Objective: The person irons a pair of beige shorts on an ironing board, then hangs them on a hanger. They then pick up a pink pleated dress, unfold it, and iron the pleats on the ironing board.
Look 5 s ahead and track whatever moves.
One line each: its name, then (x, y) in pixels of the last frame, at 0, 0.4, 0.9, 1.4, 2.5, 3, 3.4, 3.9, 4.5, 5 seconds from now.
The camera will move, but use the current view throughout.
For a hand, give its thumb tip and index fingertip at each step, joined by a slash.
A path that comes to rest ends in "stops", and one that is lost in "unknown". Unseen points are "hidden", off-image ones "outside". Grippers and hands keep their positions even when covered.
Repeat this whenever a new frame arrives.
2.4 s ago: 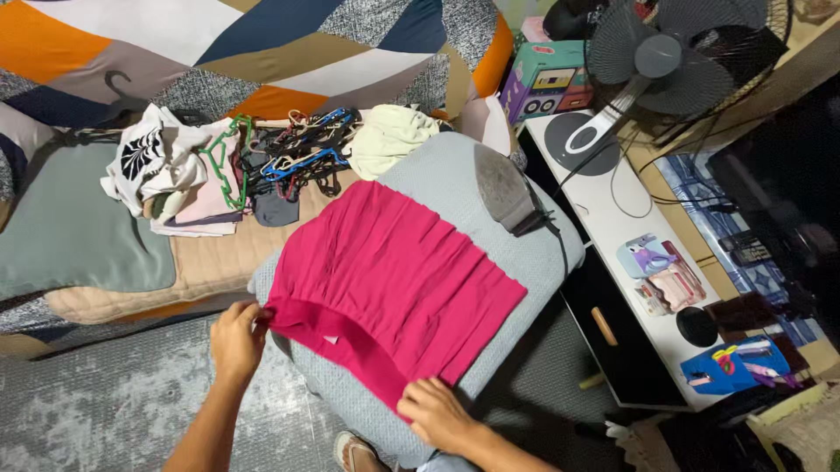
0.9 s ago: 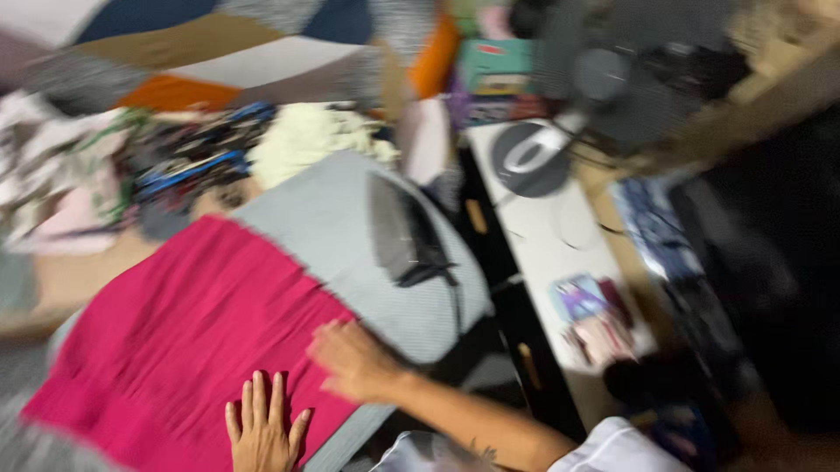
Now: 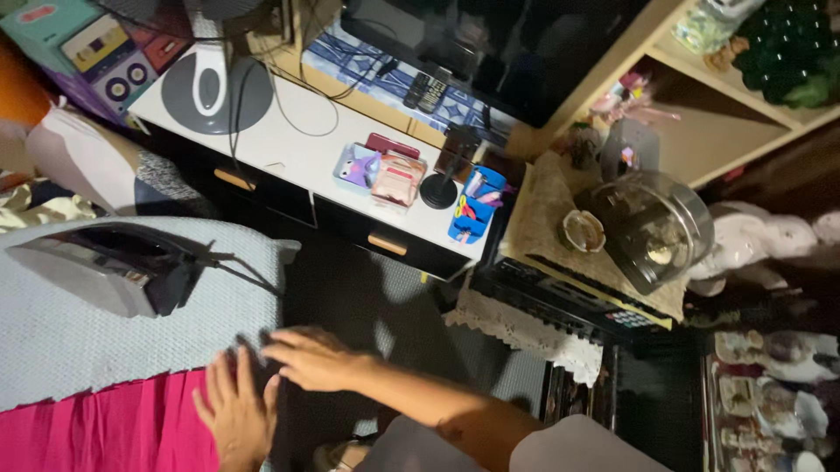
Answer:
small metal nail clipper: hidden hidden hidden hidden (344, 238) (227, 390) (206, 390) (80, 405) (169, 407) (169, 387)
left hand: (275, 380)/(239, 349) (349, 297)/(323, 266) (422, 236)/(412, 208) (445, 205)/(435, 180) (336, 254)/(325, 238) (222, 403)/(234, 394) (110, 466)/(101, 464) (128, 451)/(124, 446) (118, 439)/(118, 451) (135, 430)/(119, 428)
right hand: (279, 376)/(262, 352) (397, 263)/(397, 250) (462, 219)/(472, 209) (464, 222)/(467, 222) (352, 225)/(342, 226) (210, 370)/(209, 388) (209, 398)/(210, 391) (91, 413)/(80, 406) (172, 417)/(180, 410) (167, 403)/(173, 388)

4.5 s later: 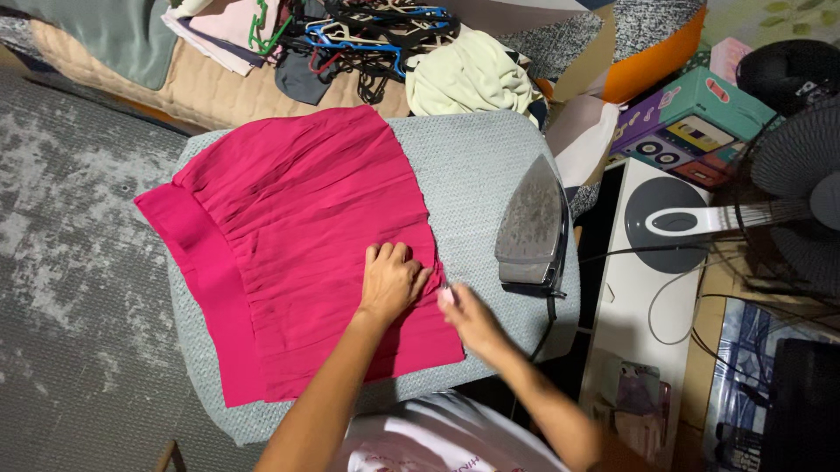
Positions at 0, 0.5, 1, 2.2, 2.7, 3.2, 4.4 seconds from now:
small metal nail clipper: (446, 292) (465, 291) (472, 278) (452, 246) (452, 246) (452, 248) (492, 293)
left hand: (429, 270)/(417, 268) (436, 281)/(435, 263) (439, 266)/(436, 259) (438, 247)/(433, 244) stops
right hand: (441, 302)/(441, 298) (454, 297)/(461, 290) (463, 285)/(470, 274) (456, 256)/(461, 240) (457, 253)/(461, 241) (452, 255)/(460, 246) (488, 300)/(493, 291)

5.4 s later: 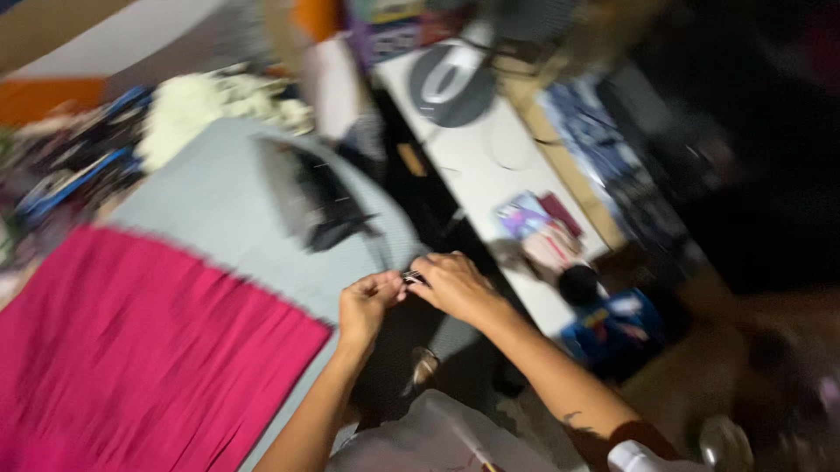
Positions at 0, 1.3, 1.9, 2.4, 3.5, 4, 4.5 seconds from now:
pink pleated skirt: (138, 354) (138, 354) (138, 354) (138, 354) (170, 374) (188, 370) (180, 375)
left hand: (394, 281)/(398, 275) (544, 283)/(556, 273) (481, 319)/(491, 303) (194, 438)/(141, 425) outside (79, 464)/outside (84, 471)/(112, 449)
right hand: (412, 285)/(420, 272) (578, 320)/(584, 325) (565, 352)/(575, 357) (324, 396)/(311, 371) (182, 342)/(167, 306) (188, 288)/(196, 265) (114, 410)/(101, 382)

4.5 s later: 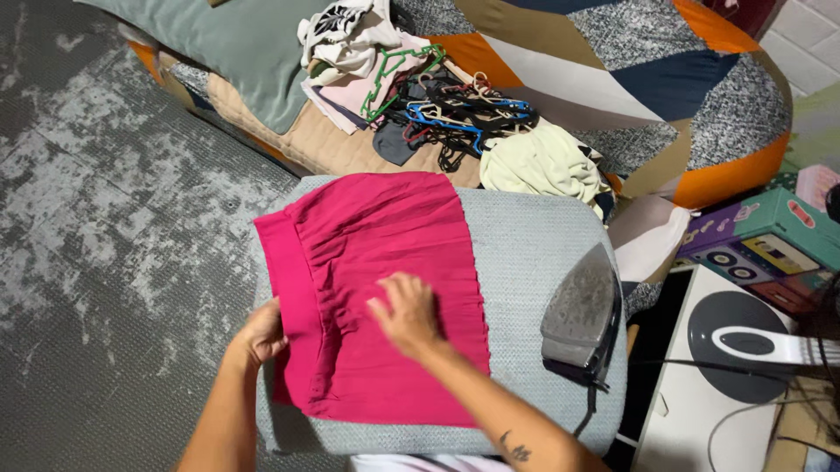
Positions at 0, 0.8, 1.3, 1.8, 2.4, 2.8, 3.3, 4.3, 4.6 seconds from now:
pink pleated skirt: (374, 295) (395, 283) (387, 290) (382, 296) (374, 304) (362, 312) (369, 310) outside (261, 292)
left hand: (295, 294)/(313, 296) (402, 249)/(411, 245) (401, 252)/(412, 248) (374, 269)/(388, 266) (325, 271)/(339, 267) (253, 298)/(262, 294) (322, 299)/(317, 290) outside (368, 18)/(388, 48)
right hand: (367, 304)/(380, 279) (369, 307)/(385, 275) (312, 329)/(324, 292) (446, 293)/(472, 279) (301, 356)/(326, 353) (365, 336)/(377, 299) (292, 377)/(305, 360) outside (447, 331)/(427, 302)

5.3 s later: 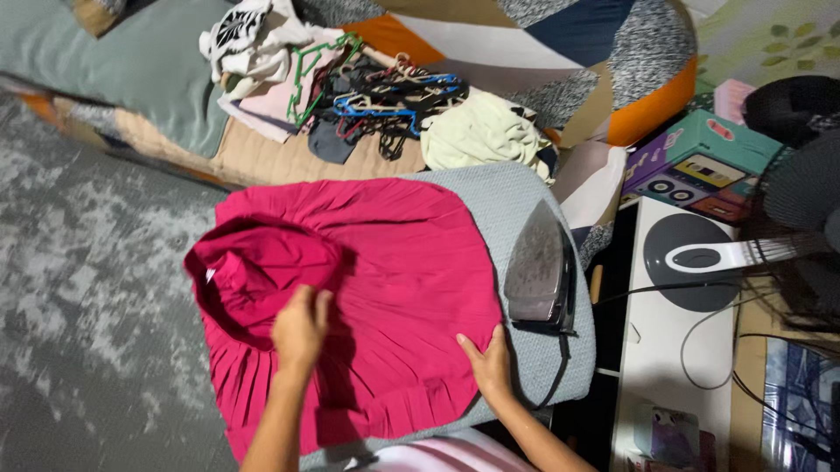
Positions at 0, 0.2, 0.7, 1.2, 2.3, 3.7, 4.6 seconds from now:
pink pleated skirt: (352, 308) (336, 304) (331, 306) (334, 319) (340, 315) (347, 313) (337, 315)
dark clothes iron: (541, 269) (541, 269) (541, 269) (541, 269) (541, 269) (491, 286) (415, 287)
left hand: (328, 291)/(314, 293) (280, 325)/(254, 311) (381, 458)/(400, 430) (383, 399)/(391, 380) (362, 332)/(342, 303) (286, 266)/(288, 258) (254, 277)/(242, 278)
right hand: (460, 332)/(490, 315) (451, 358)/(468, 342) (454, 371)/(459, 348) (444, 402)/(448, 377) (606, 280)/(575, 282) (505, 285)/(501, 263) (415, 290)/(421, 269)

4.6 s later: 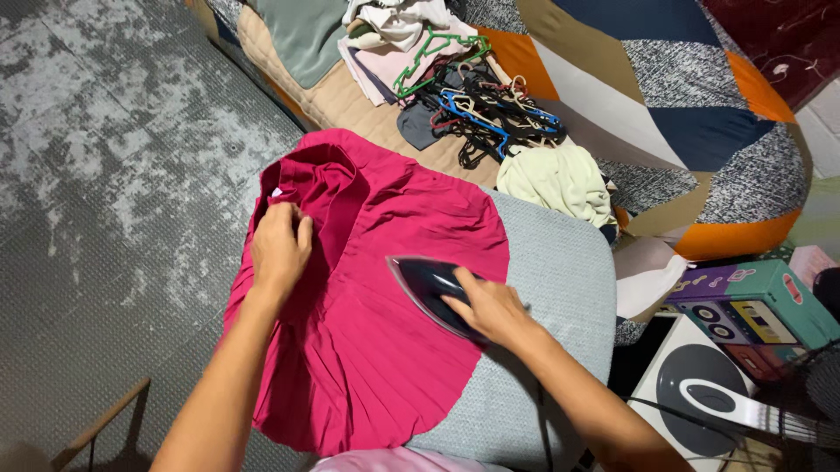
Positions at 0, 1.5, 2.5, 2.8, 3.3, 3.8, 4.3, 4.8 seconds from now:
dark clothes iron: (446, 296) (576, 376) (565, 351) (500, 350) (508, 328) (469, 395) (465, 397) (414, 362)
left hand: (309, 218)/(297, 214) (458, 263)/(455, 258) (456, 259)/(451, 247) (325, 237)/(297, 213) (329, 320)/(318, 292) (348, 298)/(360, 274) (322, 254)/(309, 253) (323, 252)/(312, 246)
right hand: (446, 300)/(460, 282) (582, 379)/(596, 347) (562, 356)/(572, 319) (503, 360)/(499, 321) (504, 332)/(505, 292) (475, 413)/(462, 372) (464, 415)/(454, 374) (417, 386)/(409, 343)

